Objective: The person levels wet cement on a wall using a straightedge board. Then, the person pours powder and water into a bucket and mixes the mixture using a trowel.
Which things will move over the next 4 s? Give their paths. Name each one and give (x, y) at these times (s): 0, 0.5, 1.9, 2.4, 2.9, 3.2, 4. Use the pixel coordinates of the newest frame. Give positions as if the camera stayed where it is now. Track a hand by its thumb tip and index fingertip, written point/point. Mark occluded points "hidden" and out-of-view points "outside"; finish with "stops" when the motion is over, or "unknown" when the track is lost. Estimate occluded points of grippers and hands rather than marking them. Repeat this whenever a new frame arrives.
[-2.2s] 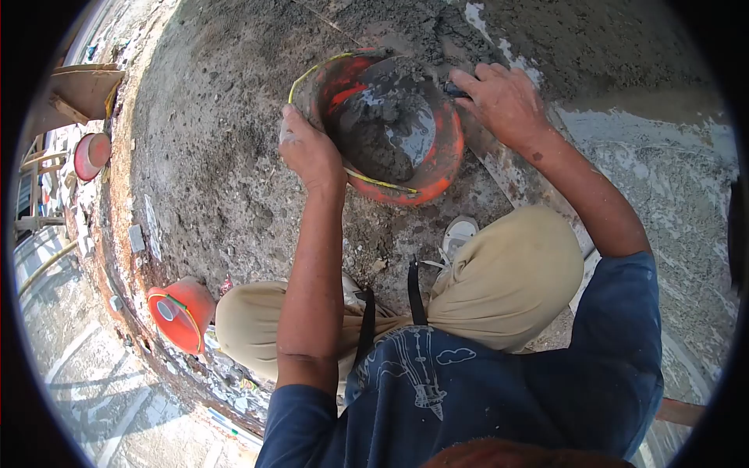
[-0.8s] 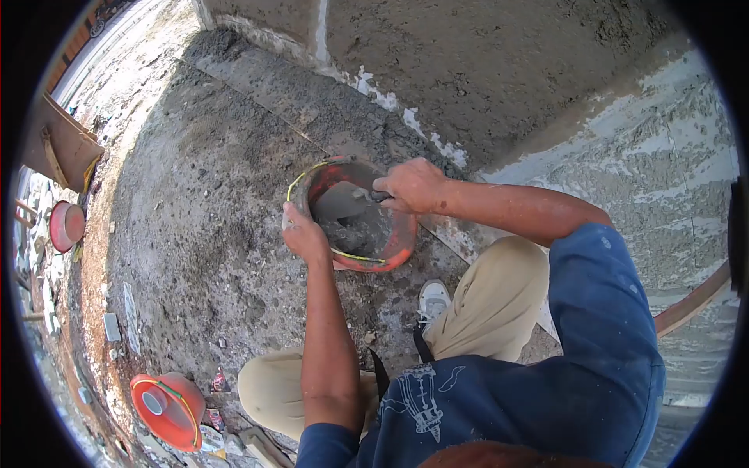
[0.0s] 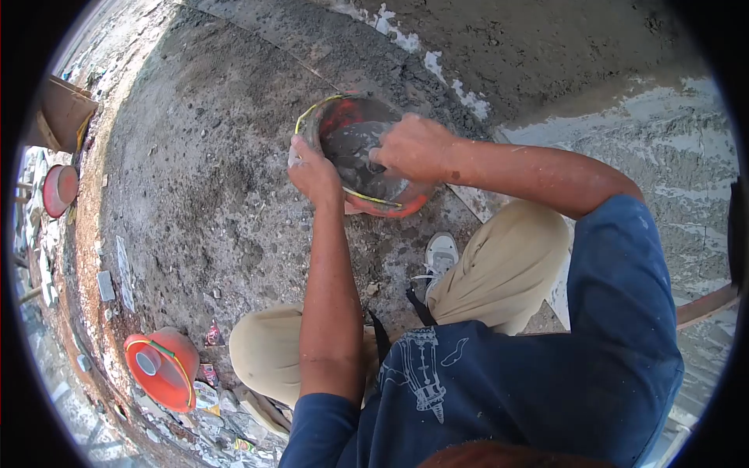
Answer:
metal trowel with black handle: (372, 167) (390, 160) (365, 144) (380, 144) (388, 98) (470, 132) (436, 118)
left hand: (294, 138)/(309, 141) (289, 141)/(307, 144) (286, 146)/(303, 149) stops
right hand: (395, 170)/(390, 157) (413, 161)/(414, 153) (404, 151)/(402, 139) (419, 153)/(408, 137) (429, 110)/(418, 99) (485, 160)/(488, 152) (443, 128)/(438, 134)

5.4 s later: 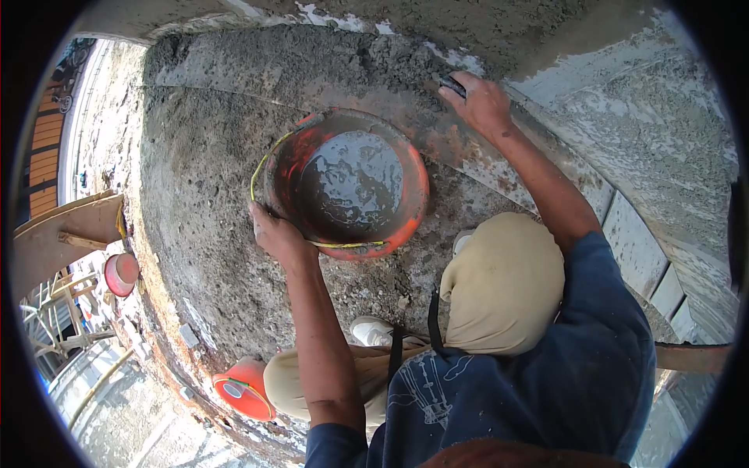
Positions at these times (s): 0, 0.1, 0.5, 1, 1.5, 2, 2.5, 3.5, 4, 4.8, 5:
cement-stained orange bucket with yellow handle: (346, 184) (347, 183) (344, 190) (339, 197) (348, 189) (346, 188) (346, 192) (338, 194) (329, 202) (323, 212) (315, 219)
metal trowel with black handle: (424, 74) (403, 91) (448, 150) (571, 166) (464, 96) (417, 68) (484, 120) (396, 68) (332, 152) (330, 233) (322, 246)
left hand: (251, 205)/(271, 194) (253, 199)/(274, 189) (250, 214)/(270, 200) (255, 224)/(262, 212) (252, 214)/(271, 200) (254, 216)/(272, 202) (252, 218)/(271, 203) (247, 220)/(269, 205) (244, 220)/(266, 208) (252, 220)/(278, 212) (244, 224)/(268, 214)
right hand: (443, 94)/(452, 81) (436, 117)/(444, 99) (479, 161)/(483, 149) (583, 188)/(588, 181) (479, 105)/(487, 96) (432, 86)/(441, 82) (500, 166)/(508, 151) (411, 96)/(422, 89) (400, 147)/(379, 125) (344, 242)/(340, 215) (343, 257)/(338, 236)

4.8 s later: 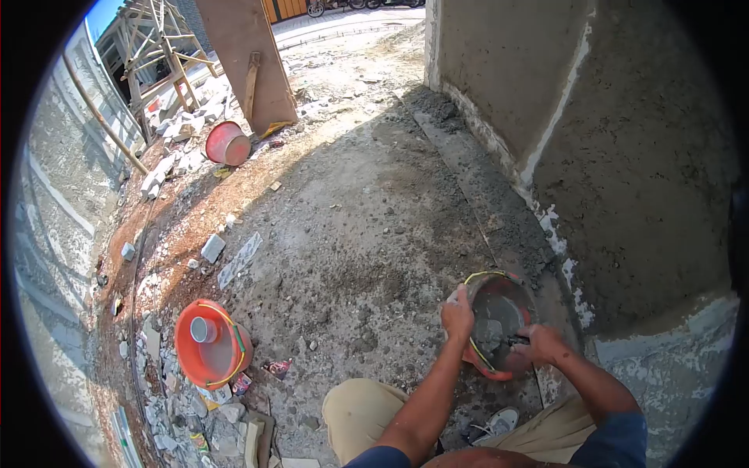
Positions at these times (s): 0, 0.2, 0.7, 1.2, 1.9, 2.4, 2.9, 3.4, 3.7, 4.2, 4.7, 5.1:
metal trowel with black handle: (503, 338) (487, 341) (521, 302) (506, 351) (496, 333) (500, 349) (490, 346) (488, 326) (525, 297) (495, 337) (501, 332) (506, 317)
right hand: (513, 348)/(515, 335) (498, 356)/(500, 344) (531, 327)/(532, 323) (505, 355)/(509, 349) (511, 342)/(511, 337) (505, 359)/(511, 353) (507, 362)/(503, 351) (510, 332)/(510, 331) (547, 310)/(546, 308) (518, 348)/(517, 342) (520, 345)/(521, 334) (527, 334)/(524, 323)

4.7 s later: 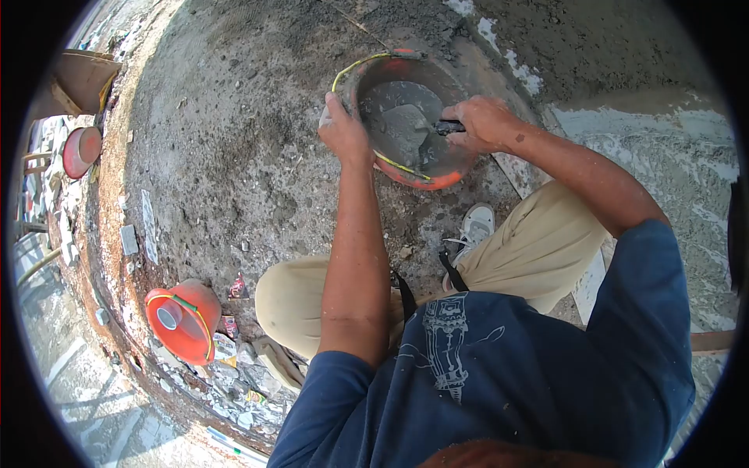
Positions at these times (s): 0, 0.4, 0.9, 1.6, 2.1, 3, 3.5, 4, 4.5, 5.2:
metal trowel with black handle: (419, 128) (414, 107) (418, 134) (415, 140) (436, 139) (409, 121) (423, 133) (442, 91) (420, 147) hidden
left hand: (328, 96)/(349, 96) (328, 96)/(347, 94) (325, 95)/(348, 97) (326, 95)/(350, 96) (329, 94)/(351, 94) (344, 115)/(337, 123) (393, 168)/(397, 158) (412, 166)/(407, 151) (420, 181)/(416, 165) unknown
right hand: (453, 136)/(448, 122) (455, 121)/(445, 106) (454, 143)/(446, 129) (455, 148)/(440, 136) (460, 148)/(457, 138) (452, 118)/(442, 114) (469, 124)/(453, 118) (495, 112)/(483, 90) (463, 149)/(450, 132) unknown

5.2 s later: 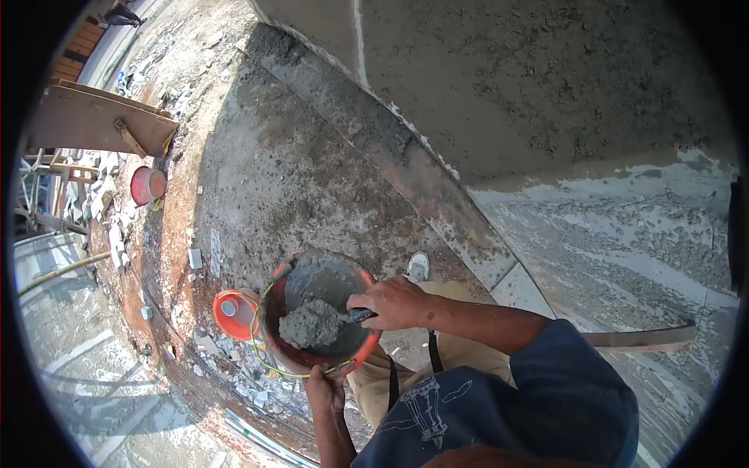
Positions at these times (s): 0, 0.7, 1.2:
cement-stained orange bucket with yellow handle: (321, 312) (347, 380) (338, 442)
metal trowel with black handle: (329, 322) (577, 245) (339, 439)
left hand: (323, 365)/(324, 357) (334, 448)/(337, 435) outside/(317, 457)
right hand: (372, 323)/(359, 306) (628, 296)/(631, 242) (388, 447)/(376, 424)

